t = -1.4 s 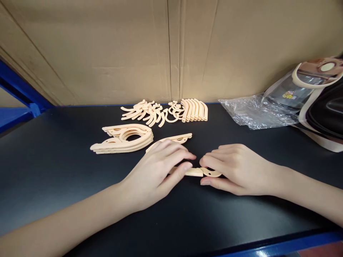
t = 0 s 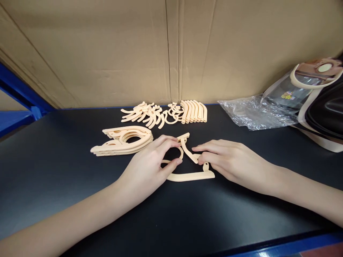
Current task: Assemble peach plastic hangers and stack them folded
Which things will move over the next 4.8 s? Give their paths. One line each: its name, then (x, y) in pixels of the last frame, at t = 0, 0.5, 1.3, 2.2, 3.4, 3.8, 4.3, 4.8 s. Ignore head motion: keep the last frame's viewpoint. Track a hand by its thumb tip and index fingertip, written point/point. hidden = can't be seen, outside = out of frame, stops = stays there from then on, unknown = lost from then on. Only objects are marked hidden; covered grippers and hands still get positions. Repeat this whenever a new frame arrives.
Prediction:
peach folding hanger: (178, 159) (178, 169) (182, 173) (196, 179) (198, 170) (198, 166) (193, 152) (193, 152)
left hand: (180, 157)/(183, 150) (179, 155)/(177, 149) (172, 154)/(184, 152) (174, 162)/(190, 151) (191, 191)/(194, 151) (189, 180)/(194, 150) (183, 165)/(187, 141) (182, 166)/(186, 141)
right hand: (212, 159)/(201, 166) (203, 206)/(199, 179) (207, 177)/(194, 181) (203, 157)/(202, 159) (200, 174)/(189, 152) (203, 149)/(200, 137) (206, 142)/(217, 152) (207, 141)/(217, 152)

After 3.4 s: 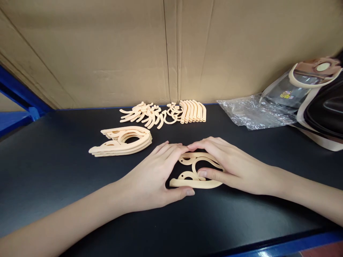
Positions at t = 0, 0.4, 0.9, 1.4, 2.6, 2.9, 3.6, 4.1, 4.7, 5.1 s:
peach folding hanger: (197, 171) (197, 166) (192, 152) (192, 153) (189, 167) (187, 165) (116, 130) (123, 136) stops
left hand: (190, 191)/(193, 151) (188, 181)/(193, 150) (182, 166)/(185, 141) (181, 166)/(185, 141) (190, 178)/(197, 149) (187, 176)/(196, 147) (121, 139)/(125, 114) (126, 142)/(132, 119) stops
right hand: (199, 175)/(188, 152) (202, 149)/(199, 137) (205, 142)/(216, 152) (206, 141)/(215, 152) (200, 160)/(208, 166) (206, 140)/(204, 156) (205, 138)/(200, 149) (204, 143)/(200, 151) (202, 146)/(199, 154) (201, 147)/(199, 154)

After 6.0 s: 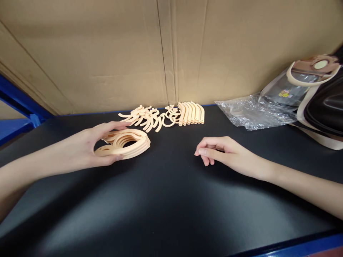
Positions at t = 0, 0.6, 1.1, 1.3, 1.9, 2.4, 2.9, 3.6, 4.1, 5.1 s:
peach folding hanger: (121, 141) (122, 142) (122, 142) (122, 142) (122, 142) (121, 142) (116, 139) (111, 141) stops
left hand: (127, 148)/(130, 125) (122, 154)/(129, 123) (122, 153)/(129, 123) (123, 152)/(128, 123) (126, 151)/(128, 123) (120, 152)/(126, 123) (124, 151)/(122, 118) (167, 178)/(178, 158) (159, 180)/(172, 163) (160, 180)/(172, 163)
right hand: (198, 153)/(197, 159) (198, 152)/(197, 159) (198, 152)/(197, 159) (198, 153)/(197, 159) (198, 153)/(198, 160) (197, 154)/(197, 160) (198, 154)/(197, 161) (187, 159)/(188, 164) (159, 129)/(153, 127) (151, 124)/(149, 126)

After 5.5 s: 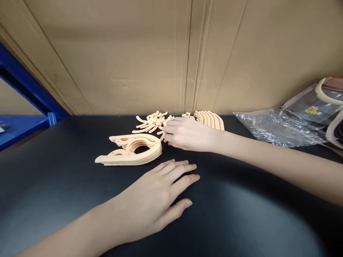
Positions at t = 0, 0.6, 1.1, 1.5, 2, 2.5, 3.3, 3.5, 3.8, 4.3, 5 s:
peach notched hanger end piece: hidden hidden hidden hidden (182, 130) (209, 177) (198, 187) stops
left hand: (189, 201)/(200, 181) (189, 201)/(199, 180) (189, 201)/(200, 181) (189, 202)/(199, 180) (188, 201)/(199, 181) (185, 184)/(193, 182) (187, 188)/(194, 182) (187, 188)/(197, 183) (186, 196)/(196, 182) stops
right hand: (167, 140)/(171, 142) (170, 138)/(172, 141) (167, 136)/(171, 139) (163, 137)/(166, 138) (185, 133)/(188, 138) (236, 244)/(220, 219) (199, 175)/(189, 174) (158, 152)/(156, 135) (130, 167)/(131, 132) (131, 162)/(132, 133) (133, 161)/(133, 133)

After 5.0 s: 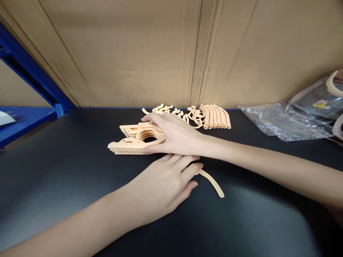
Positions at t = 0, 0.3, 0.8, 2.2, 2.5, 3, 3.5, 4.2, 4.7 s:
peach notched hanger end piece: (205, 174) (205, 174) (204, 174) (208, 173) (214, 173) (212, 170) (215, 169) stops
peach notched hanger end piece: hidden hidden (185, 123) (213, 154) (207, 162) (208, 165) (211, 165) (215, 167) (215, 167)
peach hanger hook: hidden hidden hidden (198, 125) (198, 125) (198, 125) (198, 125) (195, 125) (195, 132)
left hand: (195, 181)/(204, 170) (195, 182)/(204, 170) (191, 175)/(203, 170) (190, 164)/(195, 159) (195, 166)/(195, 164) (195, 166)/(191, 165) (194, 167)/(195, 166) (193, 165)/(197, 162) (195, 165)/(195, 166)
right hand: (143, 149)/(142, 122) (140, 151)/(141, 119) (191, 128)/(187, 127) (221, 154)/(224, 160) (218, 165)/(221, 171) (218, 171)/(220, 173) (219, 166)/(216, 166) (195, 127)/(198, 129) (200, 132)/(200, 135)

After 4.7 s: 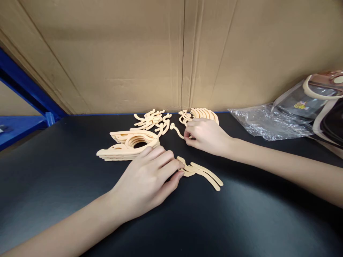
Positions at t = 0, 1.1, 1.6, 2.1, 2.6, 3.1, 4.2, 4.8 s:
peach hanger hook: (183, 136) (217, 166) stops
peach curved hanger arm: (216, 117) (217, 118) (216, 118) (216, 118) (218, 117) (224, 115) (228, 121) (215, 141)
peach curved hanger arm: (212, 116) (212, 116) (212, 116) (212, 116) (212, 116) (212, 116) (227, 121) (215, 143)
left hand: (181, 169)/(182, 169) (198, 180)/(210, 175) (194, 173)/(204, 171) (195, 173)/(204, 171) (195, 172)/(203, 172) (194, 173)/(202, 174) (195, 173)/(202, 174) (199, 179)/(205, 161)
right hand: (189, 136)/(189, 139) (218, 117)/(219, 114) (211, 115)/(215, 113) (212, 116)/(216, 112) (215, 115)/(217, 110) (221, 115)/(222, 107) (221, 118)/(225, 106) (212, 144)/(195, 127)

